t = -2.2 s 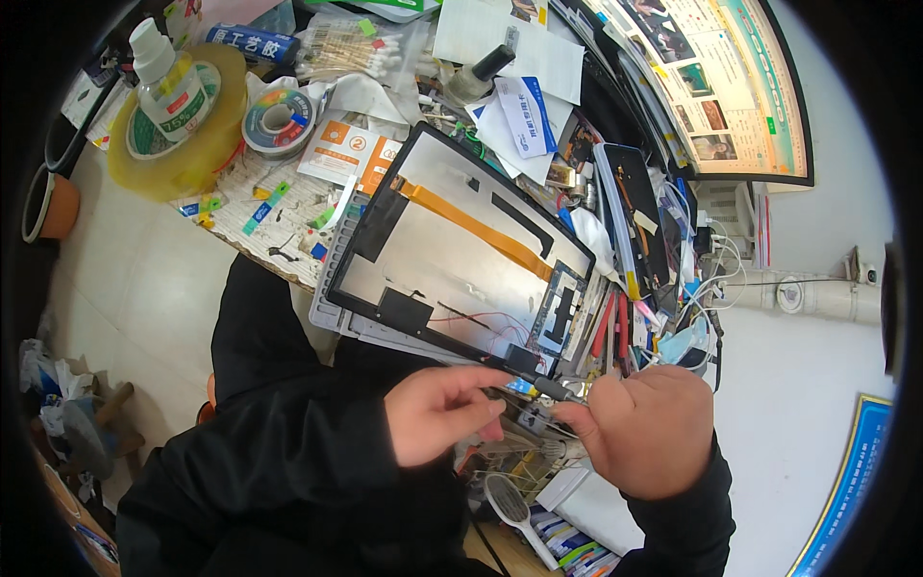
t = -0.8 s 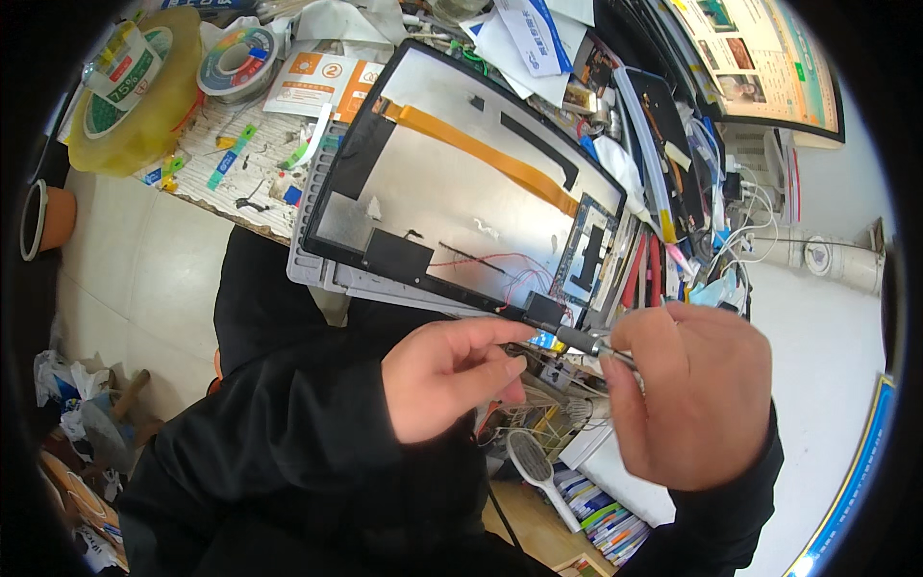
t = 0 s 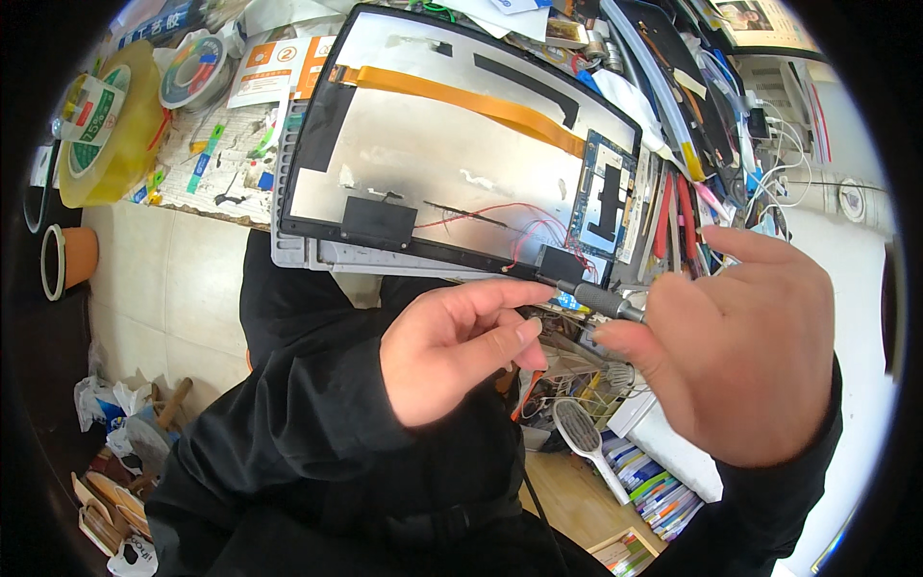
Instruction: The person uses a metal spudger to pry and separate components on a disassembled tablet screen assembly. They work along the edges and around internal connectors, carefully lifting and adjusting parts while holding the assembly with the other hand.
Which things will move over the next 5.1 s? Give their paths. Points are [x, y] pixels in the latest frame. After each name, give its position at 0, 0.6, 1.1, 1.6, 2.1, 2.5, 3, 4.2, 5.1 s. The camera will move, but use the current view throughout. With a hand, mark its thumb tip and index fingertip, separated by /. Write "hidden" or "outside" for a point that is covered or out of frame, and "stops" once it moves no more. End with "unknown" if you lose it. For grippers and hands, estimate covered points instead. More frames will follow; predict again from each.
tablet screen assembly: [461, 151] [461, 151] [461, 151] [461, 151] [461, 151] [461, 151] [443, 159] [416, 162] [421, 162]
precision screwdriver: [616, 307] [617, 305] [730, 329] [679, 257] [667, 235] stops
metal spudger: hidden hidden hidden hidden [663, 247] [669, 301] [673, 385] [545, 406] [539, 394]
left hand: [521, 334]/[547, 297] [517, 331]/[542, 297] [507, 321]/[533, 296] [478, 327]/[507, 296] [487, 340]/[523, 300] [510, 338]/[531, 301] [482, 280]/[502, 294] [468, 343]/[488, 330] [471, 338]/[493, 326]
right hand: [656, 342]/[675, 325] [640, 334]/[670, 319] [747, 343]/[759, 322] [669, 285]/[679, 262] [666, 278]/[689, 250] [677, 340]/[691, 311] [651, 386]/[651, 373] [520, 419]/[529, 404] [514, 411]/[524, 383]

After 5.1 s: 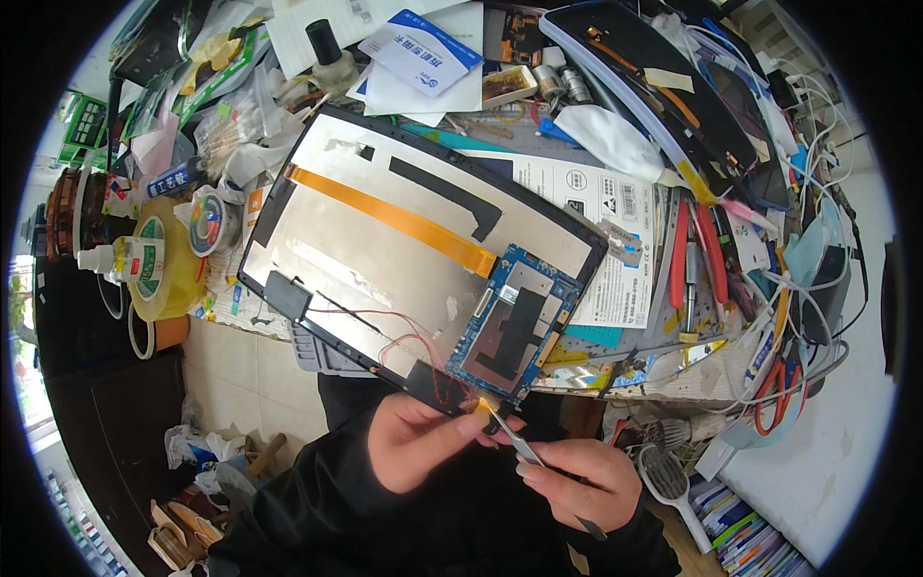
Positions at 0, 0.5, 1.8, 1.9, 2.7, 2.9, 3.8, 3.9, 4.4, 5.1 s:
metal spudger: [545, 473] [550, 473] [554, 473] [565, 475] [560, 487] [566, 481] [543, 490] [538, 488] [529, 490] [549, 445]
right hand: [524, 486]/[523, 464] [526, 475]/[528, 464] [534, 479]/[537, 462] [546, 487]/[557, 467] [530, 457]/[525, 433] [534, 452]/[526, 428] [523, 452]/[520, 429] [520, 452]/[520, 428] [521, 451]/[518, 431] [558, 411]/[548, 389]

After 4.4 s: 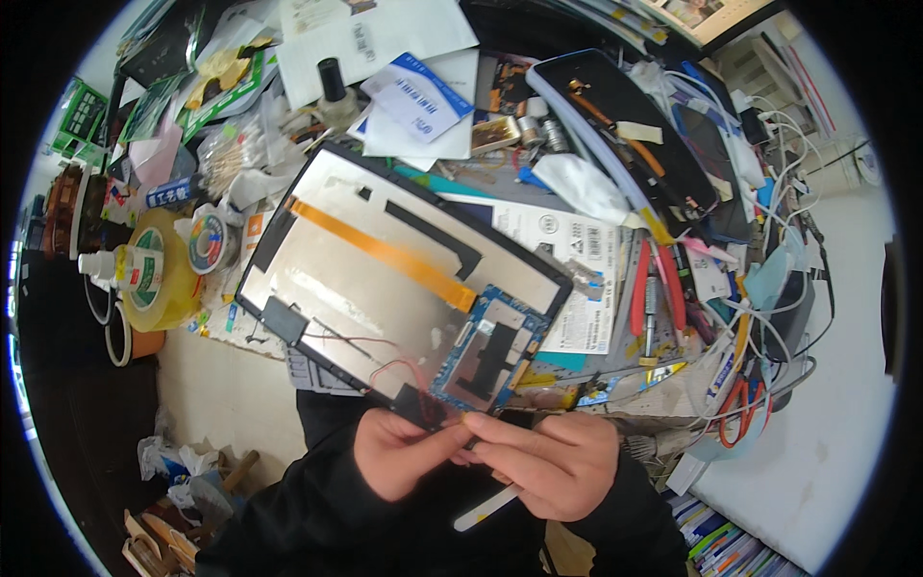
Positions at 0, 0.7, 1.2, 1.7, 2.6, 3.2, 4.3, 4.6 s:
tablet screen assembly: [402, 291] [403, 290] [406, 296] [409, 295] [413, 290] [442, 299] [448, 384] [414, 377]
metal spudger: [505, 496] [522, 457] [532, 430] [543, 421] [543, 421] [593, 414] [629, 415] [712, 381]
left hand: [460, 436]/[473, 427] [456, 451]/[470, 433] [461, 477]/[475, 450] [441, 479]/[455, 464] [442, 481]/[419, 394] [255, 397]/[336, 405] [341, 480]/[351, 430] [300, 449]/[307, 384]
right hand: [497, 462]/[494, 444] [529, 428]/[520, 408] [476, 429]/[481, 405] [495, 423]/[490, 404] [498, 425]/[492, 407] [562, 409]/[555, 377] [607, 432]/[607, 406] [681, 371]/[661, 342]

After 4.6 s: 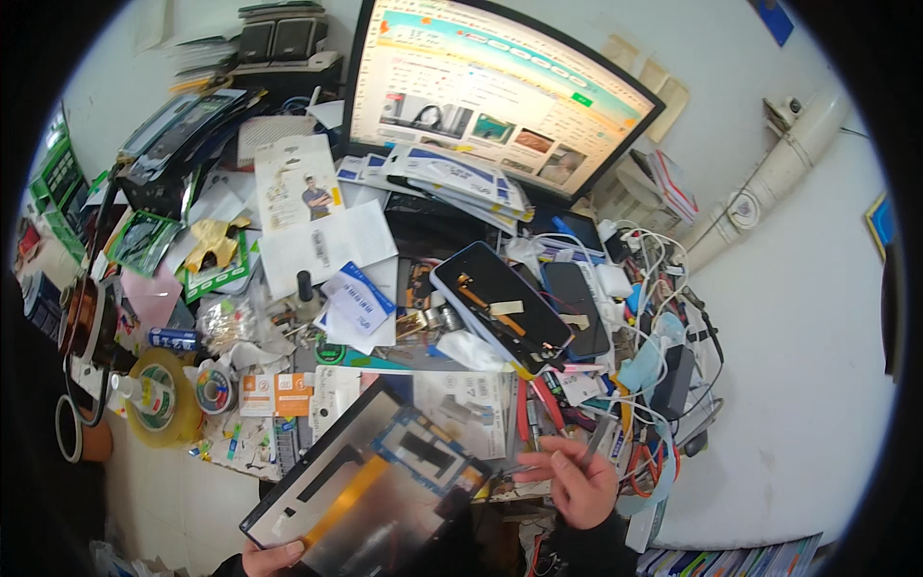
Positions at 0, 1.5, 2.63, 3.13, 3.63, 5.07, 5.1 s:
tablet screen assembly: [372, 490] [368, 452] [375, 441] stops
metal spudger: [588, 453] [639, 319] [639, 312] [631, 316] [586, 346] [475, 466] [476, 470]
black plastic strip with orange flex cable: [505, 316] [562, 288] [543, 264] [526, 257] [460, 345] [352, 491] [352, 492]
left hand: [295, 546]/[290, 501] [297, 477]/[270, 410] [313, 450]/[255, 370] [298, 449]/[247, 379] [279, 440]/[295, 421] [335, 488]/[356, 473] [336, 491]/[357, 478]
right hand: [561, 453]/[543, 439] [600, 320]/[596, 311] [609, 312]/[597, 311] [596, 318]/[582, 314] [534, 367]/[527, 356] [420, 498]/[404, 490] [419, 501]/[403, 493]

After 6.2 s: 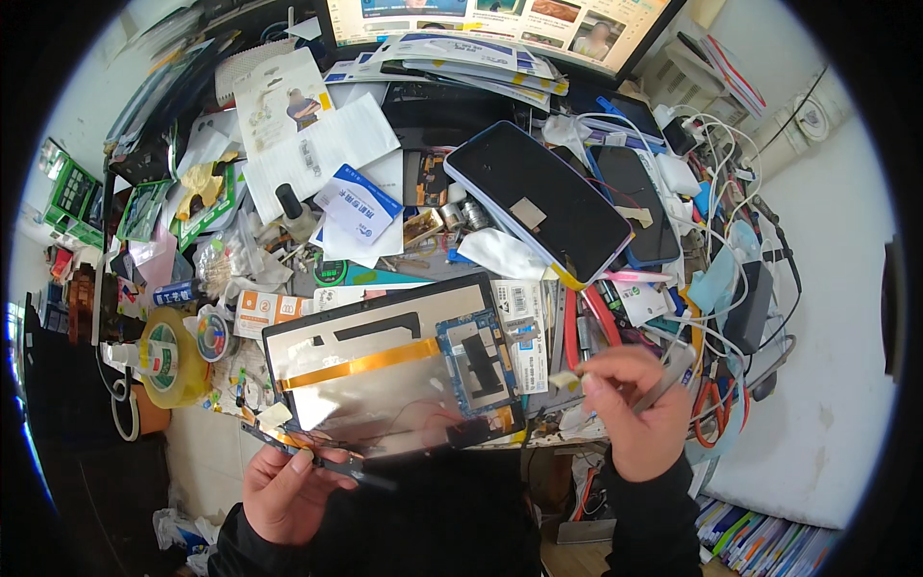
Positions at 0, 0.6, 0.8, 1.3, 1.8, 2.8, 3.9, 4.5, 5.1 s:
tablet screen assembly: [397, 369] [397, 369] [397, 369] [397, 369] [397, 369] [418, 372] [402, 384] [386, 410] [377, 384]
metal spudger: [653, 392] [513, 258] [503, 263] [512, 281] [497, 423] [538, 344] [514, 339] [586, 449] [468, 486]
black plastic strip with orange flex cable: [314, 457] [315, 460] [319, 461] [307, 448] [354, 435] [408, 372] [398, 352] [392, 378] [397, 345]
small piece of beige tape: [564, 381] [485, 296] [483, 295] [475, 292] [475, 292] [497, 286] [502, 329] [506, 394] [487, 442]
left hand: [295, 454]/[310, 437] [294, 462]/[309, 441] [298, 461]/[315, 442] [301, 454]/[316, 433] [342, 438]/[363, 414] [403, 467]/[430, 464] [377, 468]/[391, 452] [378, 498]/[386, 457] [305, 455]/[339, 464]
right hand: [591, 384]/[590, 364] [506, 279]/[498, 270] [503, 279]/[494, 268] [514, 294]/[501, 272] [468, 456]/[455, 441] [510, 365]/[508, 374] [491, 362]/[480, 362] [555, 459]/[541, 457] [440, 502]/[422, 489]

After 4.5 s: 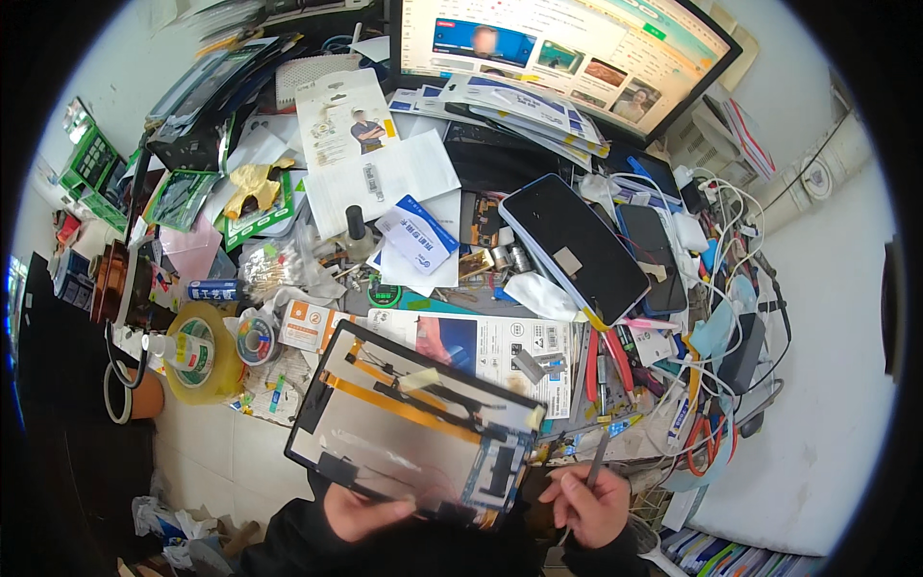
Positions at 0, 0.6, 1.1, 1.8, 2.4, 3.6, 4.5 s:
tablet screen assembly: [418, 426] [404, 401] [396, 398] stops
metal spudger: [596, 469] [488, 500] [582, 516] [545, 504] [547, 502] [529, 514] [532, 513]
black plastic strip with orange flex cable: [433, 397] [430, 367] [429, 373] [423, 371] [424, 370] [420, 369] [417, 367]
small piece of beige tape: [537, 417] [511, 459] [500, 469] stops
left hand: [411, 506]/[419, 468] [332, 463]/[363, 474] [473, 526]/[486, 489] [475, 513]/[481, 492] [472, 506]/[478, 477] [469, 484]/[477, 475] [472, 486]/[480, 479]
right hand: [568, 477]/[554, 475] [462, 512]/[444, 500] [620, 508]/[568, 506] [561, 501]/[539, 491] [564, 499]/[540, 489] [540, 521]/[526, 497] [543, 514]/[523, 494]

